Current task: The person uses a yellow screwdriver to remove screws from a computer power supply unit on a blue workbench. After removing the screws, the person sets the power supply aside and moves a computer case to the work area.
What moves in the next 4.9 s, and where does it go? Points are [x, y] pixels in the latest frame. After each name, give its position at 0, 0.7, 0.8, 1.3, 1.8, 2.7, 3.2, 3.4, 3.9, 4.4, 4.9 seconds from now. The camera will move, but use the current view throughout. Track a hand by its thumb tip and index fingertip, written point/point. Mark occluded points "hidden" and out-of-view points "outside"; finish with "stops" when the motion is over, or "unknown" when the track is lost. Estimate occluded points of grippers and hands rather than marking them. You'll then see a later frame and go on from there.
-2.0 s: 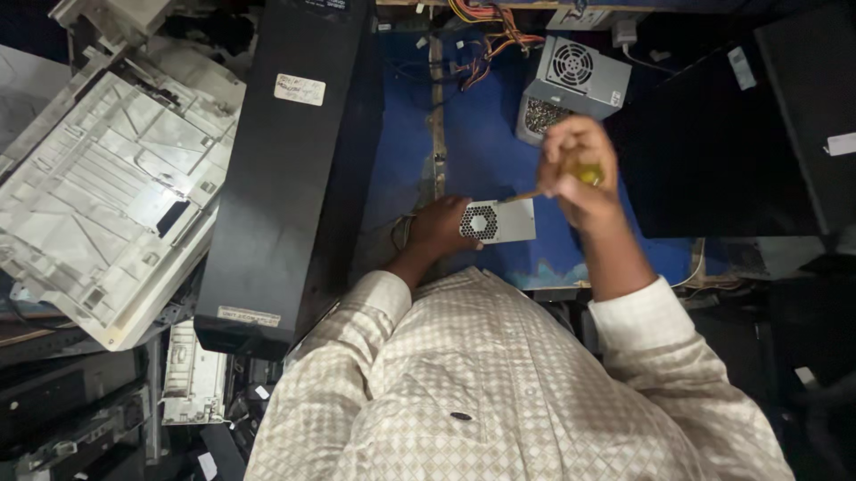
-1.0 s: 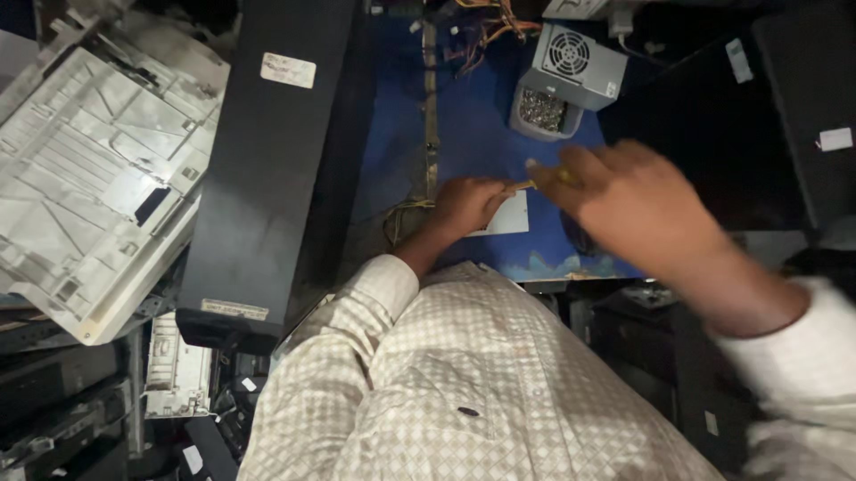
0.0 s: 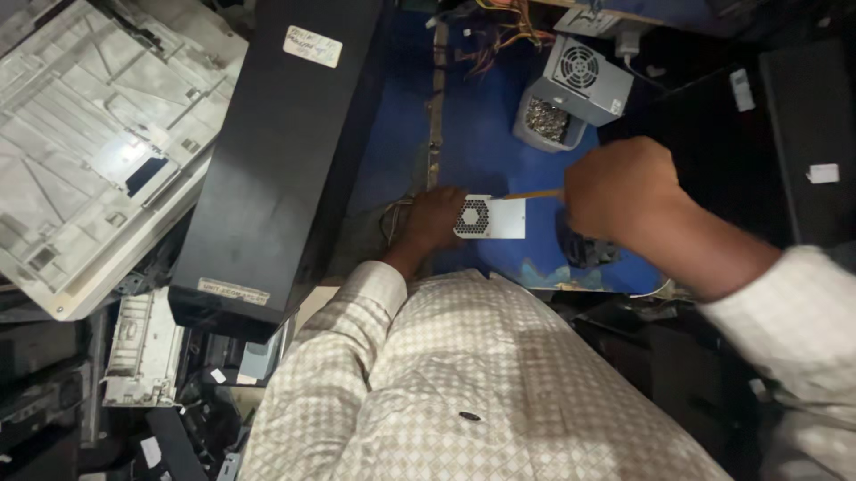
right hand: [584, 212]/[601, 207] [599, 183]/[600, 179] [596, 188]/[596, 187] [575, 195]/[573, 190] [598, 187]/[592, 185] [582, 212]/[600, 179] [572, 216]/[591, 187] [587, 189]/[594, 190] [579, 186]/[585, 185] [577, 192]/[580, 192] [574, 201]/[577, 202]

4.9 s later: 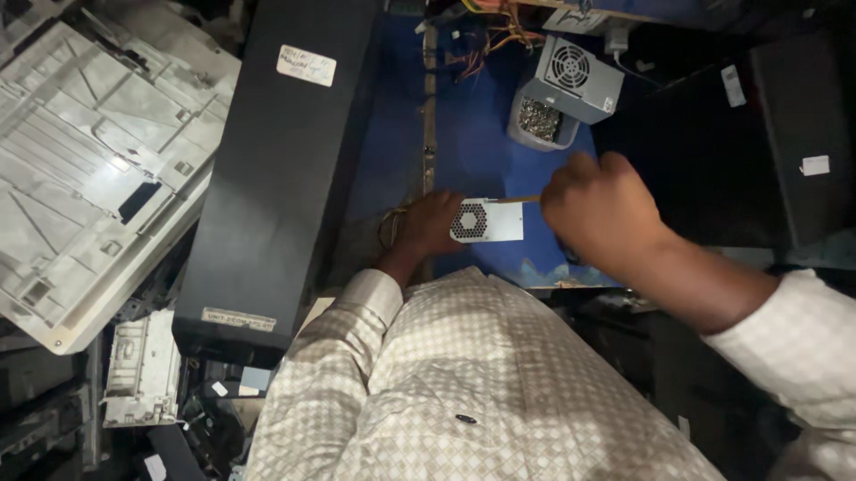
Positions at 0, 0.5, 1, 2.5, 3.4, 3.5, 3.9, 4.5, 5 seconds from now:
yellow screwdriver: [531, 199] [530, 194] [532, 208] [434, 249] [479, 288] [465, 281] [436, 259] [522, 305] [515, 295]
left hand: [463, 242]/[462, 197] [462, 246]/[462, 196] [462, 242]/[462, 198] [466, 239]/[469, 247] [526, 284]/[528, 270] [514, 283]/[513, 271] [489, 270]/[489, 266] [442, 208]/[442, 196] [453, 228]/[458, 213]
right hand: [572, 207]/[575, 207] [574, 196]/[578, 198] [580, 224]/[570, 210] [794, 195]/[809, 188] [520, 281]/[510, 285] [514, 278]/[504, 285] [472, 315]/[463, 288] [537, 337]/[535, 346] [545, 333]/[547, 341]

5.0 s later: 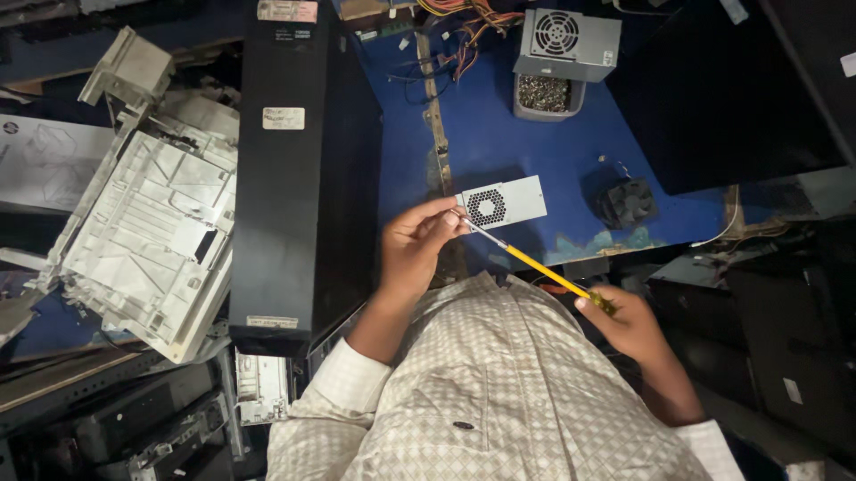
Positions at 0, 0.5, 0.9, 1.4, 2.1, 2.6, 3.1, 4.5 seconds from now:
yellow screwdriver: [546, 271] [548, 273] [552, 263] [557, 277] [540, 267] [501, 251] [492, 225] [479, 235]
left hand: [450, 219]/[454, 204] [451, 225]/[455, 211] [437, 210]/[436, 200] [478, 234]/[482, 234] [476, 232]/[479, 230] [458, 236]/[453, 231] [478, 232]/[486, 219] [476, 239]/[482, 227]
right hand: [581, 304]/[586, 312] [584, 304]/[586, 306] [604, 305]/[614, 284] [594, 314]/[604, 299] [574, 299]/[575, 278] [507, 282]/[511, 258] [460, 236]/[487, 216] [484, 251]/[469, 222]

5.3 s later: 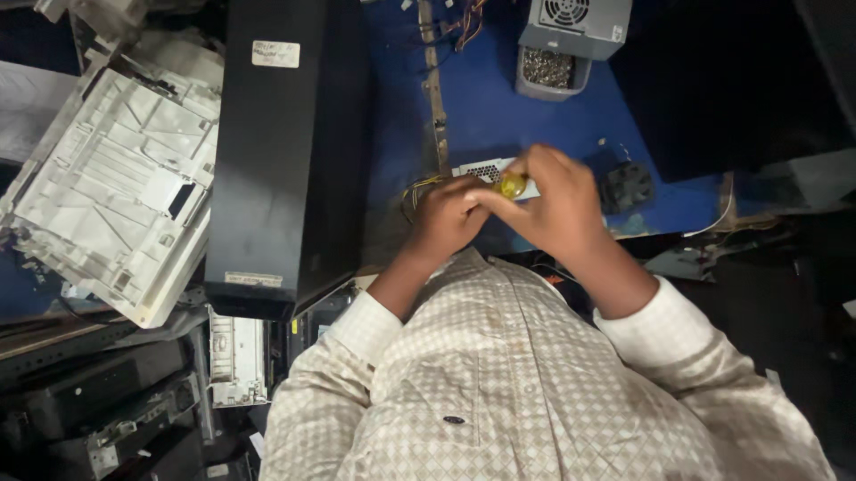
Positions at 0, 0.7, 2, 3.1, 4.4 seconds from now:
yellow screwdriver: [508, 186] [495, 198] [517, 192] [504, 200] [527, 199]
silver power supply with honeycomb vent: [490, 172] [490, 172] [490, 172] [490, 172] [501, 191]
left hand: [492, 203]/[495, 192] [487, 201]/[491, 196] [495, 205]/[505, 193] [495, 206]/[505, 202] [454, 205]/[464, 163]
right hand: [474, 197]/[511, 177] [481, 209]/[502, 181] [486, 194]/[519, 175] [508, 220]/[512, 193] [513, 203]/[536, 183]

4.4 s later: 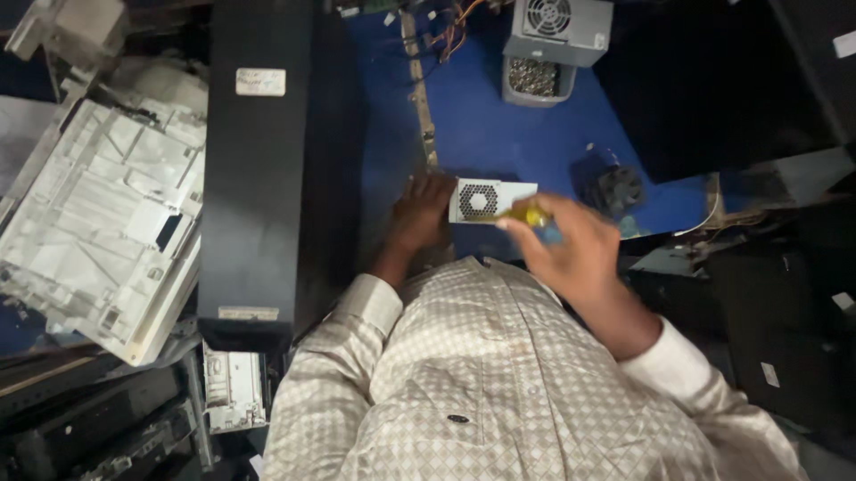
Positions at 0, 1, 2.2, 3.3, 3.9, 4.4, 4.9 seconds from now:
yellow screwdriver: [519, 214] [740, 253] [656, 238] [665, 384] [624, 343] [635, 297] [626, 292]
silver power supply with honeycomb vent: [492, 200] [567, 57] [563, 26] stops
black computer case: [280, 164] [280, 164] [285, 148] [436, 209] [447, 224] [443, 232] [448, 224]
left hand: [446, 216]/[454, 174] [532, 100]/[523, 31] [258, 227]/[199, 222] [517, 299]/[502, 288] [508, 332]/[502, 313] [483, 346]/[479, 324] [481, 347]/[473, 333]
right hand: [505, 218]/[527, 198] [772, 256]/[796, 255] [678, 233]/[691, 212] [689, 390]/[706, 385] [640, 335]/[654, 310] [539, 298]/[525, 272] [530, 295]/[523, 275]

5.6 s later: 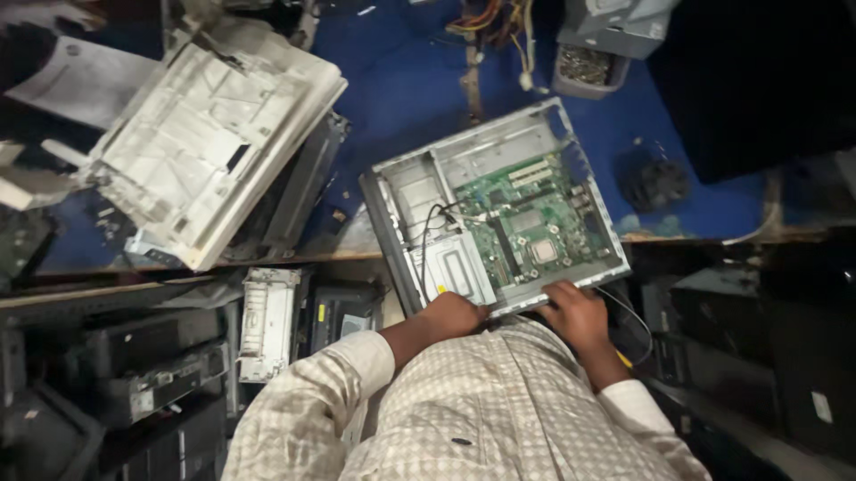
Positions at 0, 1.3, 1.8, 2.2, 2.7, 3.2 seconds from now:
yellow screwdriver: [625, 359] [558, 280] [507, 254] [390, 244] [376, 237] [357, 210]
black computer case: [495, 214] [481, 173] [481, 173] [477, 179] stops
left hand: [476, 321]/[478, 312] [519, 313]/[522, 267] [484, 273]/[487, 264] [433, 267]/[408, 278] [421, 261]/[398, 268] [396, 244]/[373, 246]
right hand: [536, 303]/[545, 290] [534, 269]/[530, 263] [625, 226]/[616, 217] [578, 197]/[603, 180] [563, 183]/[560, 194] [557, 231]/[550, 234]

